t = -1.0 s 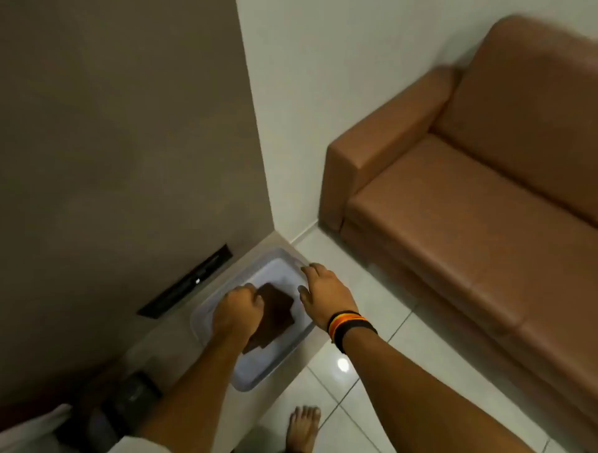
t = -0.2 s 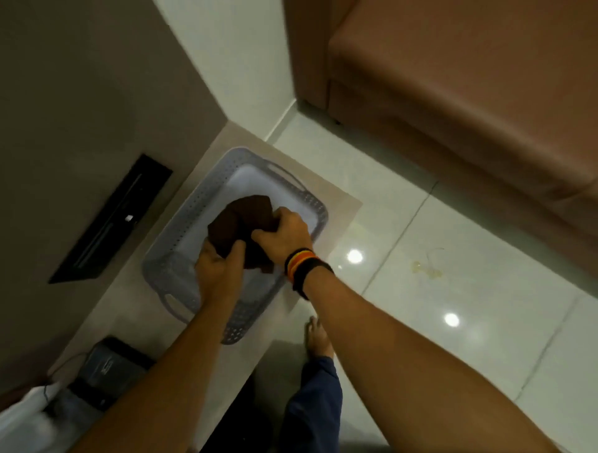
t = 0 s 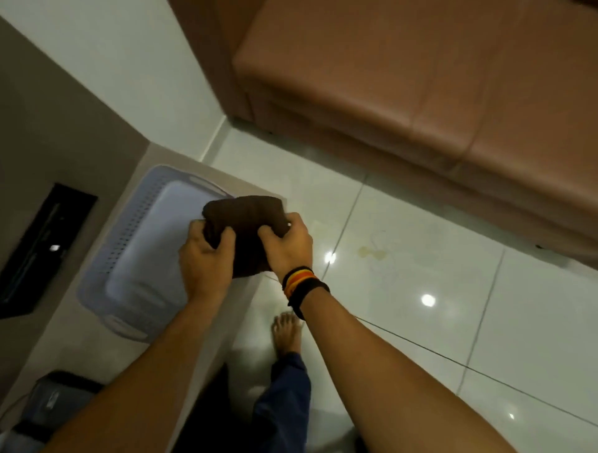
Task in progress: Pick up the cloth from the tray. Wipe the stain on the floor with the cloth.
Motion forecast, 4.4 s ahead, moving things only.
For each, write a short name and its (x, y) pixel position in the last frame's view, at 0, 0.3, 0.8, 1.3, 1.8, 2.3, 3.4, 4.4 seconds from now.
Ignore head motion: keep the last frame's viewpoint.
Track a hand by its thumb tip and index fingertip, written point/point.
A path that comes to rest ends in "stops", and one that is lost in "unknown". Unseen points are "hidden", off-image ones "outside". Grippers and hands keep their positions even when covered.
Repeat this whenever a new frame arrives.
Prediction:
dark brown cloth: (245, 234) (373, 293) (393, 302) (372, 282) (373, 266) (370, 250) (370, 271) (381, 318)
left hand: (230, 230)/(220, 225) (358, 283)/(344, 280) (367, 298)/(355, 272) (351, 299)/(331, 250) (348, 297)/(331, 250) (347, 296)/(330, 250) (347, 299)/(331, 252) (374, 316)/(369, 315)
right hand: (264, 228)/(273, 222) (389, 292)/(392, 287) (396, 301)/(421, 295) (352, 287)/(360, 271) (358, 273)/(362, 256) (356, 256)/(359, 240) (358, 280)/(354, 264) (382, 318)/(384, 318)

